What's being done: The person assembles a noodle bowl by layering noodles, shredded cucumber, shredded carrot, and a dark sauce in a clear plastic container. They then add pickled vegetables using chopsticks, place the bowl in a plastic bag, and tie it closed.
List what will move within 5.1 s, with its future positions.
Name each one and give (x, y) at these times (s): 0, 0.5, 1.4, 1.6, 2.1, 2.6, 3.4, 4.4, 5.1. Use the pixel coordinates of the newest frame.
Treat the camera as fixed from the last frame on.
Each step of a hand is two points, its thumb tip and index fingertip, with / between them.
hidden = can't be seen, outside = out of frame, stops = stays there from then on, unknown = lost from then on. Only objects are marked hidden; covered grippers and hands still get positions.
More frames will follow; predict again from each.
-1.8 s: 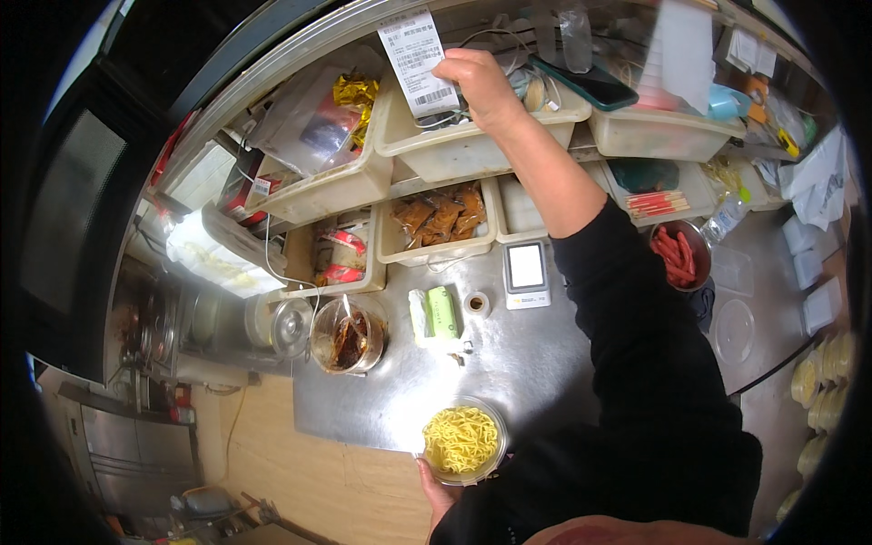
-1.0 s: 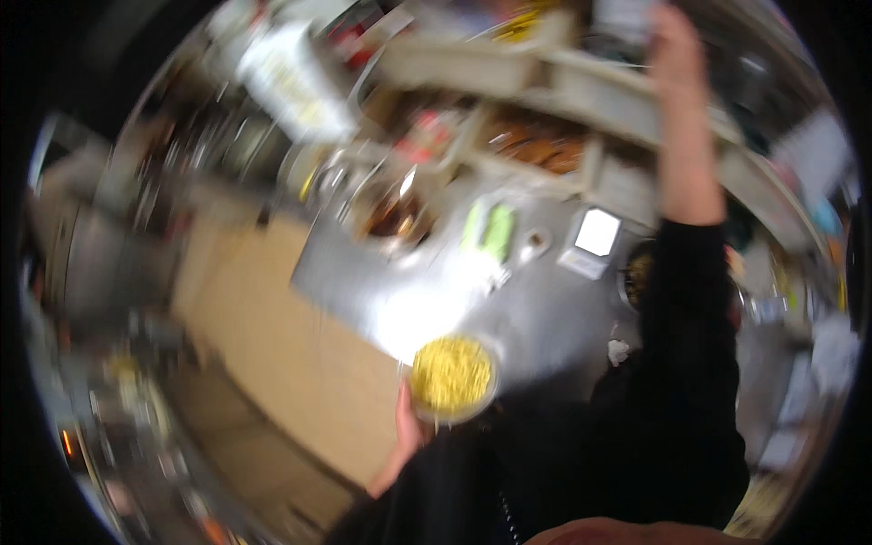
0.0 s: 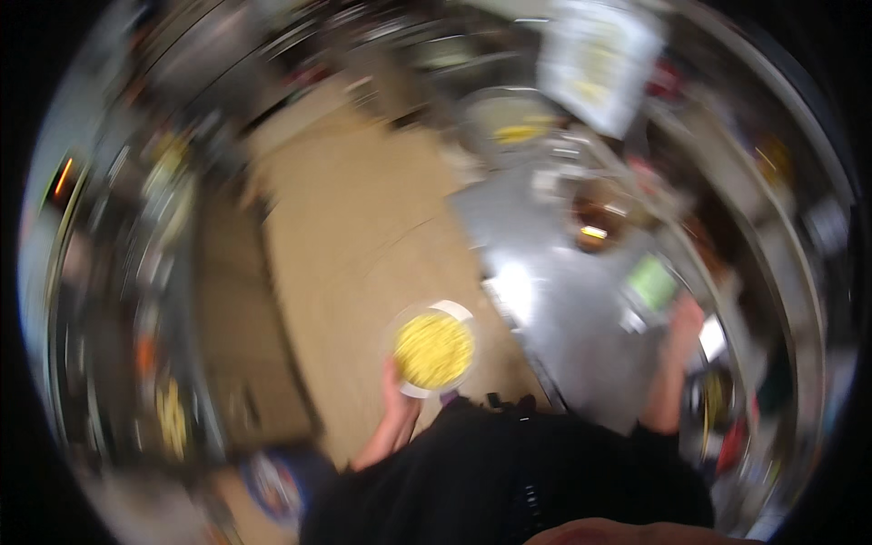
clear plastic bowl of noodles: (433, 350) (316, 398) (223, 321) (210, 320) (189, 318) (172, 321) stops
left hand: (387, 359)/(410, 347) (310, 408)/(325, 393) (228, 339)/(235, 334) (219, 336)/(223, 333) (198, 330)/(202, 331) (203, 308)/(206, 307) (169, 262)/(169, 267) (159, 271)/(156, 271) (157, 267)/(154, 268)
right hand: (680, 299)/(669, 302) (465, 260)/(467, 272) (277, 227)/(282, 231) (253, 238)/(258, 241) (215, 244)/(220, 245) (187, 217)/(185, 208) (163, 244)/(161, 247) (149, 268)/(147, 274) (141, 257)/(141, 273)

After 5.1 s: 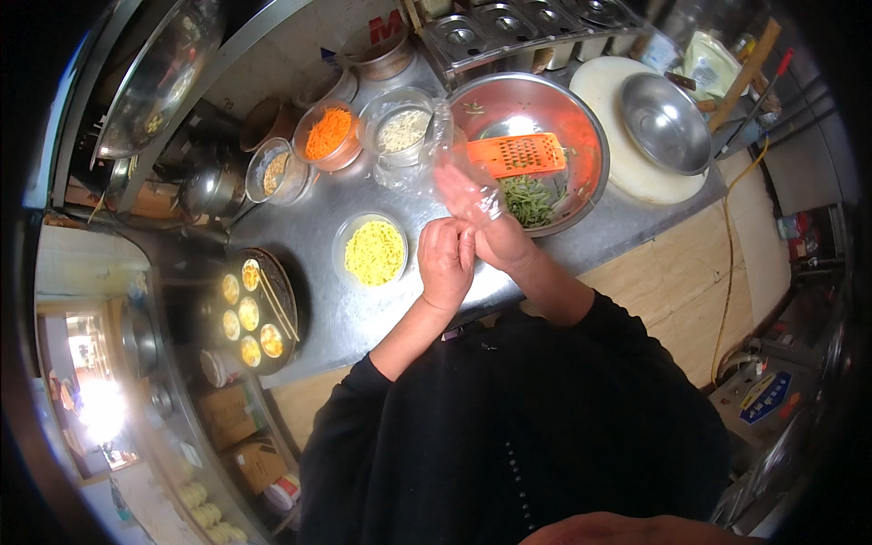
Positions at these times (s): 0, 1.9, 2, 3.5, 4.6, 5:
handful of shredded cucumber: hidden (468, 195) (468, 195) (355, 249) (359, 239) (359, 239)
left hand: (470, 232)/(463, 227) (471, 216)/(468, 225) (472, 216)/(469, 224) (406, 316)/(407, 318) (355, 280)/(350, 271) (363, 291)/(358, 286)
right hand: (477, 192)/(442, 167) (453, 199)/(469, 186) (454, 199)/(468, 186) (372, 246)/(350, 246) (464, 182)/(480, 179) (462, 184)/(470, 182)

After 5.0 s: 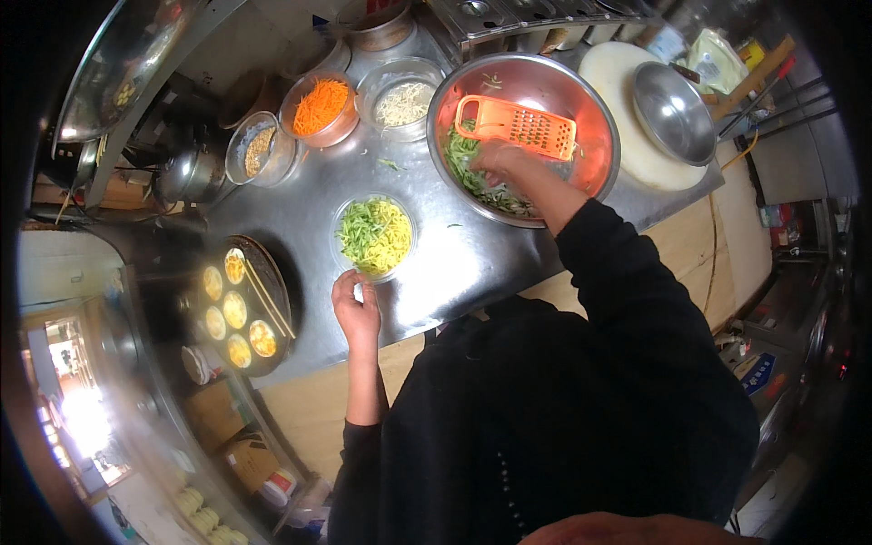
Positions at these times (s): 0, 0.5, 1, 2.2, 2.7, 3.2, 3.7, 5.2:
clear plastic bowl of noodles: (375, 236) (375, 236) (375, 236) (370, 239) (363, 245) (366, 245) (362, 242) (354, 241)
small handful of shredded cucumber: (476, 169) (497, 148) (379, 209) hidden hidden hidden hidden hidden
handful of shredded carrot: hidden hidden hidden hidden (331, 97) (327, 95) (313, 97) (364, 259)
left hand: (366, 284)/(361, 279) (360, 285)/(358, 280) (359, 297)/(356, 293) (373, 271)/(378, 273) (363, 286)/(369, 280) (365, 285)/(371, 279) (360, 277)/(367, 277) (362, 269)/(348, 251)
right hand: (470, 167)/(476, 165) (492, 155)/(493, 150) (383, 211)/(383, 194) (344, 111)/(345, 99) (339, 102)/(345, 92) (331, 100)/(335, 88) (311, 98)/(313, 94) (383, 241)/(359, 240)

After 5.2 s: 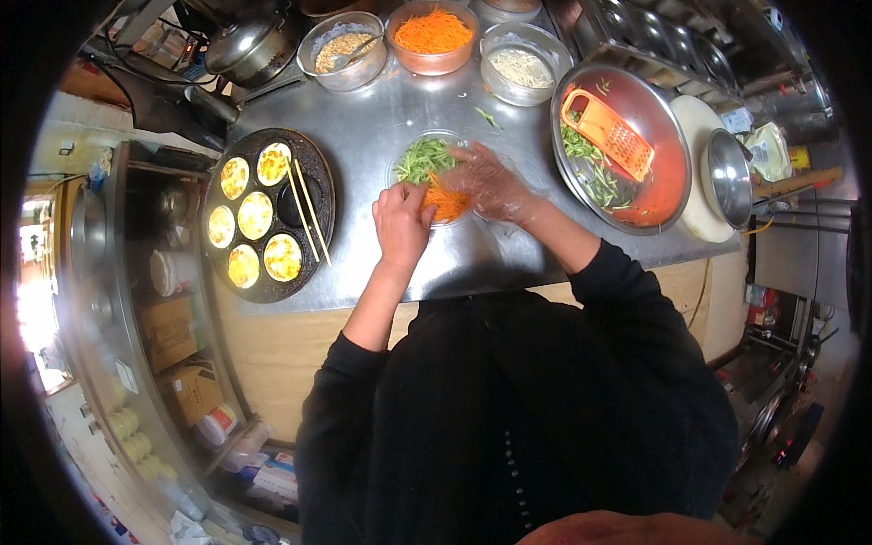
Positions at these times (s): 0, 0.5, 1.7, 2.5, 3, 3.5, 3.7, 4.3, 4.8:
left hand: (430, 211)/(424, 186) (411, 210)/(418, 190) (409, 187)/(416, 175) (390, 197)/(390, 178) (401, 233)/(405, 233) (421, 353)/(410, 353) (438, 427)/(440, 431) (406, 450)/(412, 447) (349, 491)/(356, 491)
right hand: (465, 189)/(441, 180) (471, 178)/(452, 176) (469, 173)/(455, 172) (482, 174)/(471, 174) (484, 168)/(476, 159) (361, 262)/(350, 259) (316, 382)/(306, 385) (267, 486)/(265, 489) (217, 488)/(215, 488)

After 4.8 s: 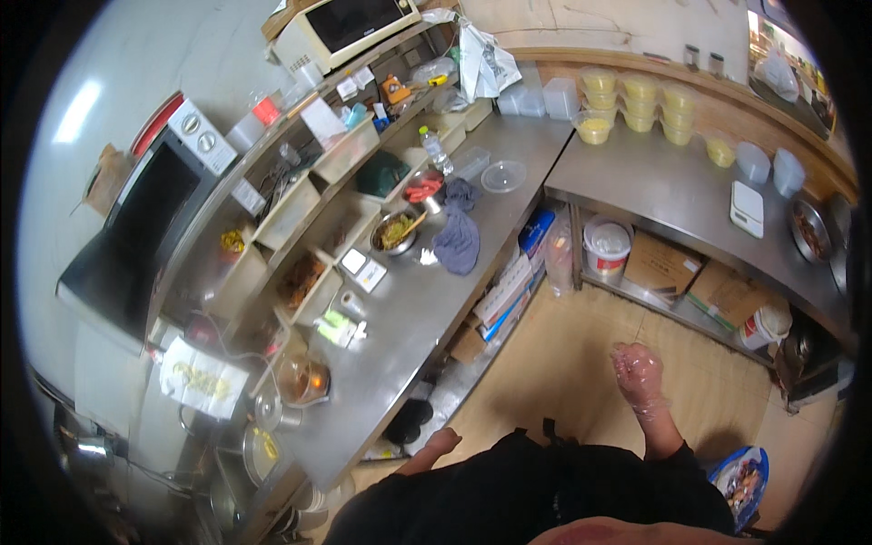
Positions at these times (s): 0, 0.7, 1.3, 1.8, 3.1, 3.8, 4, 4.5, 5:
cream microwave door with dark window: (352, 25) (352, 25) (356, 16) (361, 15) (273, 48) (273, 48) hidden hidden hidden
small clear plastic cup: hidden hidden hidden hidden (336, 38) (440, 90) (419, 145) (439, 434) outside
round brown braised egg: hidden hidden hidden hidden hidden (448, 87) (427, 135) (444, 427) outside
left hand: (462, 441)/(455, 441) (435, 114)/(421, 84) (423, 44)/(411, 35) (414, 41)/(407, 33) (333, 43)/(329, 44) (437, 105)/(437, 99) (429, 164)/(425, 155) (469, 434)/(467, 435) outside
right hand: (618, 357)/(620, 353) (578, 152)/(579, 148) (541, 105)/(543, 106) (544, 107)/(544, 107) (534, 127)/(533, 125) (519, 123)/(516, 120) (496, 142)/(490, 141) (418, 343)/(413, 348) outside

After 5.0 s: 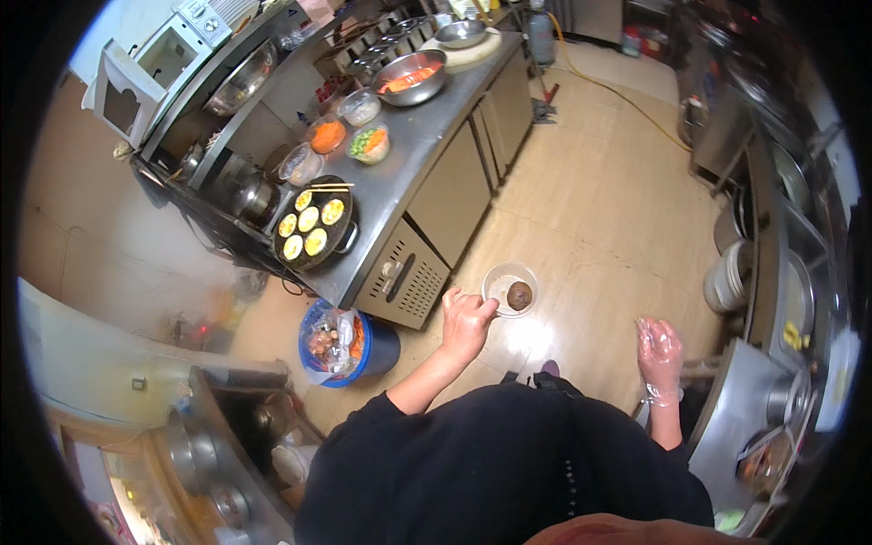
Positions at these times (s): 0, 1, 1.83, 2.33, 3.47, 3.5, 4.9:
small clear plastic cup: (510, 290) (376, 150) (372, 141) (333, 145) (477, 312) (495, 326) (557, 475)
round brown braised egg: (519, 296) (379, 153) (375, 141) (371, 127) stops
left hand: (493, 313)/(493, 308) (377, 164)/(371, 161) (371, 148)/(374, 147) (339, 151)/(342, 150) (487, 298)/(493, 304) (504, 315)/(510, 322) (576, 471)/(577, 474)
right hand: (644, 330)/(643, 324) (438, 116)/(436, 115) (416, 104)/(412, 106) (383, 121)/(376, 121) (382, 181)/(380, 187) (385, 187)/(382, 192) (474, 388)/(475, 380)

